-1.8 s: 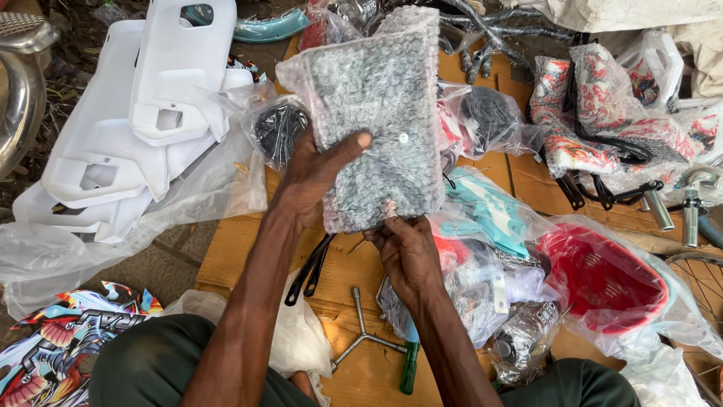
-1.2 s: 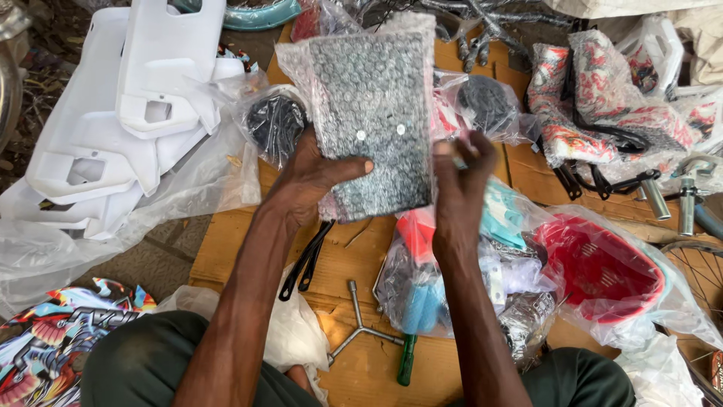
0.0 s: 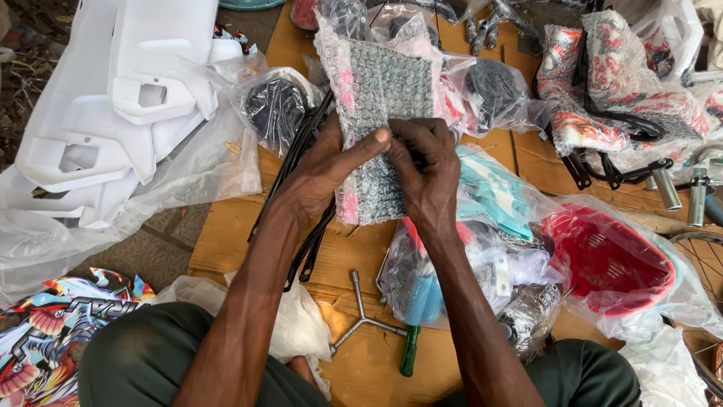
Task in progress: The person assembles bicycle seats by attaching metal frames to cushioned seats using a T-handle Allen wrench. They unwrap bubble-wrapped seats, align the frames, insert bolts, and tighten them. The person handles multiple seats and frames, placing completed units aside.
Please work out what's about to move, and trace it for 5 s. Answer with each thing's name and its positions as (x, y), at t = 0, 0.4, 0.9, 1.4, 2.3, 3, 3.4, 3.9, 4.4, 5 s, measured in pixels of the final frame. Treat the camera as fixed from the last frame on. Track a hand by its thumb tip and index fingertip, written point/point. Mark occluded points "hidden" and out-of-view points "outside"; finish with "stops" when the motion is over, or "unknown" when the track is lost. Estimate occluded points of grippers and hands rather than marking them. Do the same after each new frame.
left hand: (383, 150)/(365, 106) (375, 146)/(362, 127) (373, 139)/(363, 116) (363, 146)/(366, 122) (382, 165)/(358, 106) (375, 163)/(355, 116) (378, 162)/(355, 104) (376, 157)/(363, 106) (373, 153)/(361, 98) (372, 153)/(357, 98)
right hand: (385, 143)/(390, 125) (384, 150)/(394, 146) (374, 167)/(371, 162) (388, 146)/(385, 131) (435, 126)/(434, 119) (398, 143)/(414, 143) (420, 139)/(417, 139) (408, 136)/(416, 133) (398, 141)/(407, 131) (399, 139)/(410, 135)

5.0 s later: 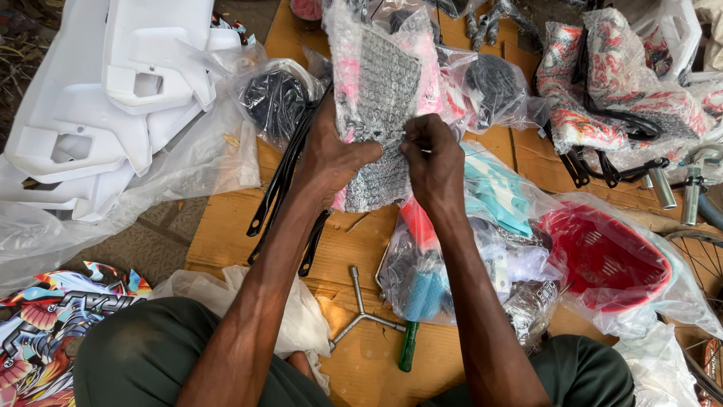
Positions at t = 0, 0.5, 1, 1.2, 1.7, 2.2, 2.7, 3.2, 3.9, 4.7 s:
bubble-wrapped seat cushion: (375, 113) (377, 114) (379, 113) (377, 113) (378, 115) (378, 112) (236, 21) (173, 34) (338, 100) (380, 127)
black metal seat frame with pink backrest: (298, 138) (298, 138) (298, 138) (298, 138) (298, 138) (298, 138) (298, 138) (324, 130) (417, 132) (415, 108)
left hand: (375, 149)/(361, 92) (376, 150)/(367, 98) (378, 146)/(364, 95) (379, 149)/(356, 93) (378, 153)/(362, 102) (376, 148)/(361, 92) (281, 56)/(179, 60) (173, 29)/(124, 60) (343, 111)/(302, 99) (345, 145)/(350, 143)
right hand: (402, 135)/(413, 131) (401, 137)/(414, 133) (401, 136)/(406, 123) (411, 136)/(416, 133) (403, 140)/(411, 137) (395, 142)/(405, 130) (416, 139)/(410, 141) (297, 134)/(311, 135) (441, 141)/(432, 154) (459, 104)/(450, 124)

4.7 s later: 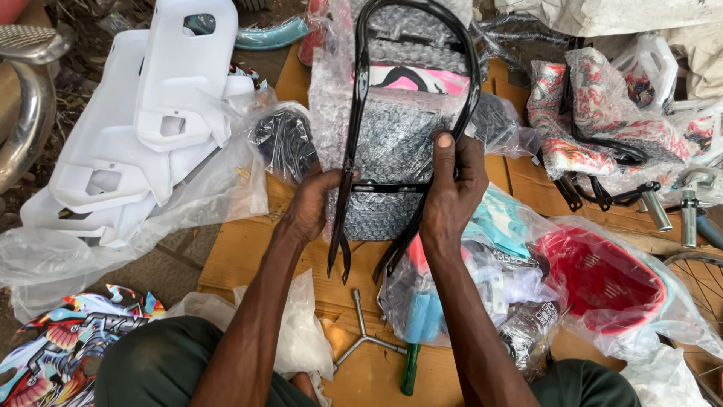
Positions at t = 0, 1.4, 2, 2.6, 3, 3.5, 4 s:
bubble-wrapped seat cushion: (378, 158) (369, 166) (367, 170) (353, 186) (343, 199) (334, 189) (340, 183)
black metal seat frame with pink backrest: (401, 141) (382, 151) (384, 154) (361, 188) (348, 209) (342, 201) (350, 196)
left hand: (347, 176)/(352, 174) (322, 172)/(321, 185) (355, 196)/(331, 153) (344, 182)/(338, 165) (334, 187)/(318, 167) (325, 184)/(292, 175) (326, 189)/(299, 177)
right hand: (444, 136)/(439, 153) (418, 142)/(418, 149) (422, 142)/(425, 147) (404, 142)/(405, 162) (433, 190)/(426, 177) (382, 209)/(371, 203) (338, 213)/(334, 201)

